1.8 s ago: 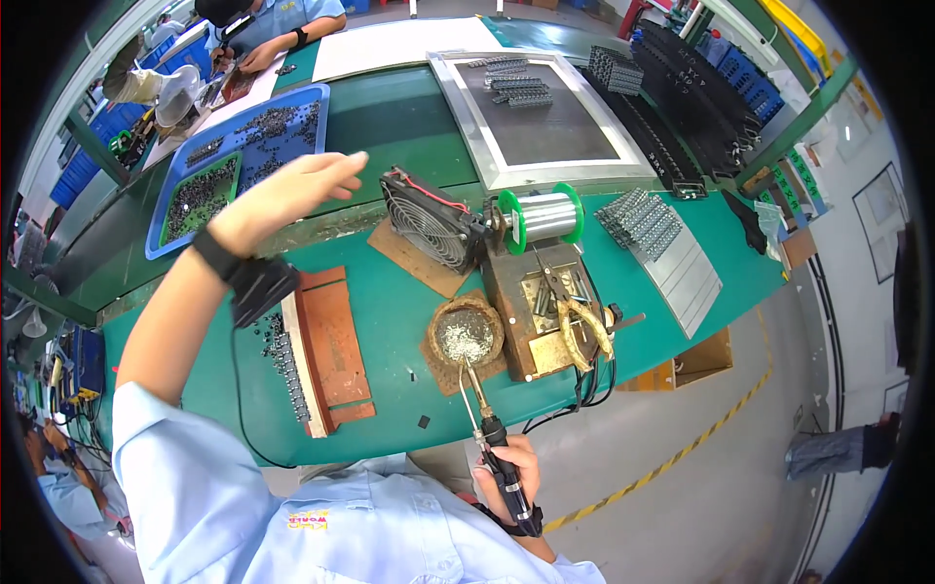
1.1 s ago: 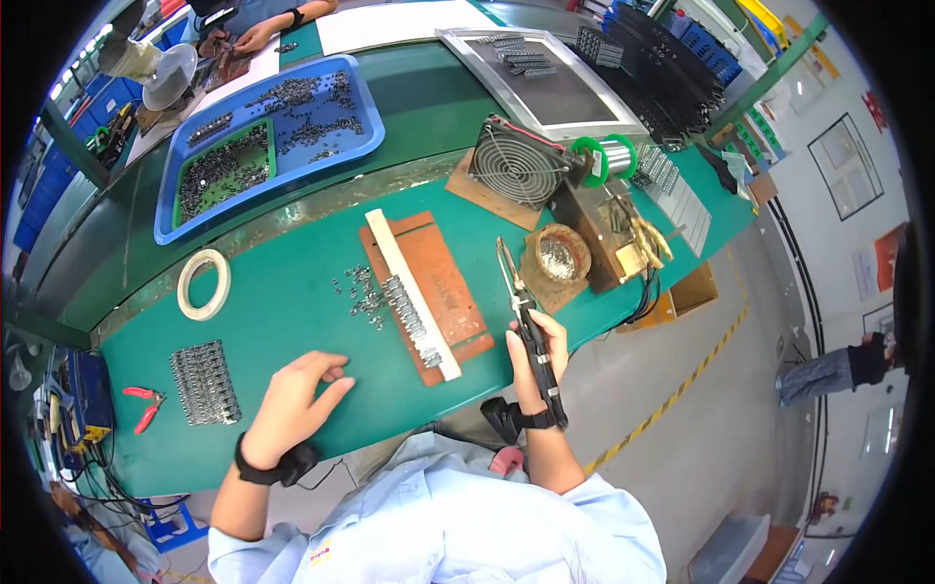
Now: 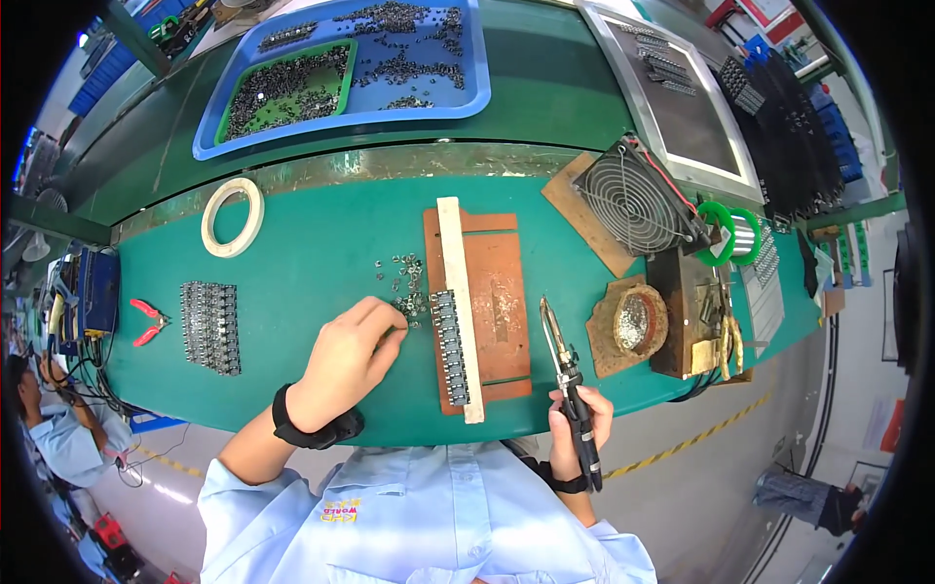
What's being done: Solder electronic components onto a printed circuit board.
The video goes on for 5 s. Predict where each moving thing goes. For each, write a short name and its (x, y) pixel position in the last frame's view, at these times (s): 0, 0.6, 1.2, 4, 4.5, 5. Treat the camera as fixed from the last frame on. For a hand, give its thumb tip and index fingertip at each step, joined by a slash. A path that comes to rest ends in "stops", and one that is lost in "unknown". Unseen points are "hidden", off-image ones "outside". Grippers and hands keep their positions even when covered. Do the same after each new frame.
black-handled soldering iron: (570, 388) (529, 375) (527, 365) (487, 397) stops
left hand: (401, 341)/(401, 331) (420, 327)/(424, 324) (425, 320)/(420, 311) (422, 327)/(420, 325) stops
right hand: (544, 416)/(579, 390) (507, 408)/(536, 380) (505, 400)/(536, 370) (478, 430)/(493, 400) stops

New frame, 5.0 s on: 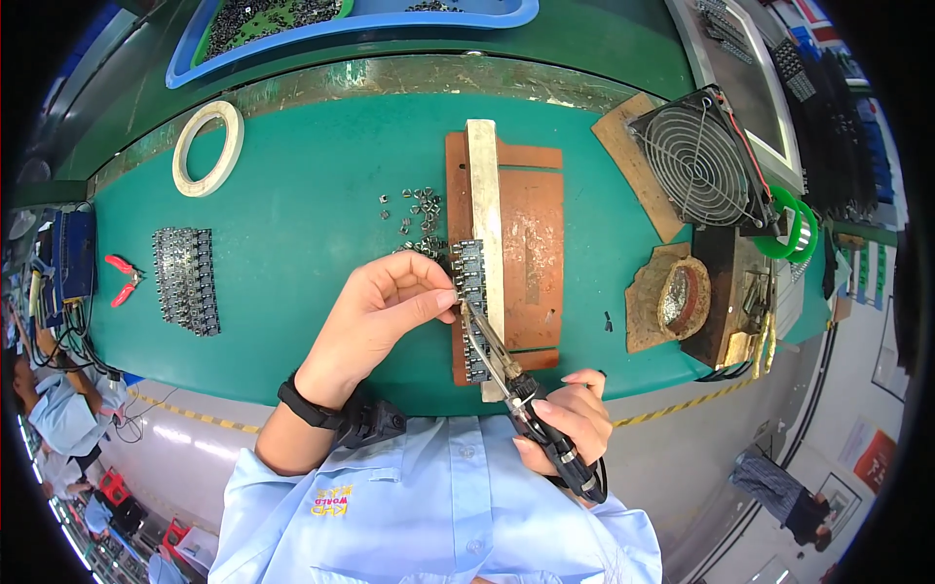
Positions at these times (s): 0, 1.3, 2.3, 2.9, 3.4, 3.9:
black-handled soldering iron: (524, 394) (588, 372) (581, 367) (559, 399) (532, 405) (529, 406)
left hand: (451, 299)/(447, 292) (451, 314)/(447, 305) stops
right hand: (511, 432)/(536, 400) (558, 413)/(600, 374) (554, 410)/(594, 370) (536, 441)/(578, 406) (517, 450)/(554, 409) (515, 449)/(550, 410)

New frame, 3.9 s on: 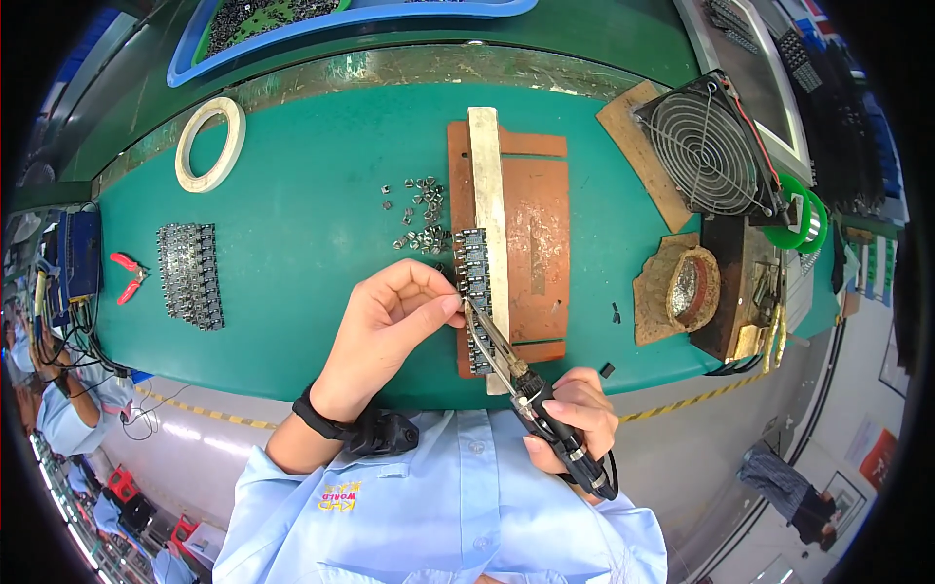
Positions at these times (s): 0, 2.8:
black-handled soldering iron: (532, 397) (622, 384)
right hand: (517, 442)/(553, 402) (580, 435)/(631, 397)

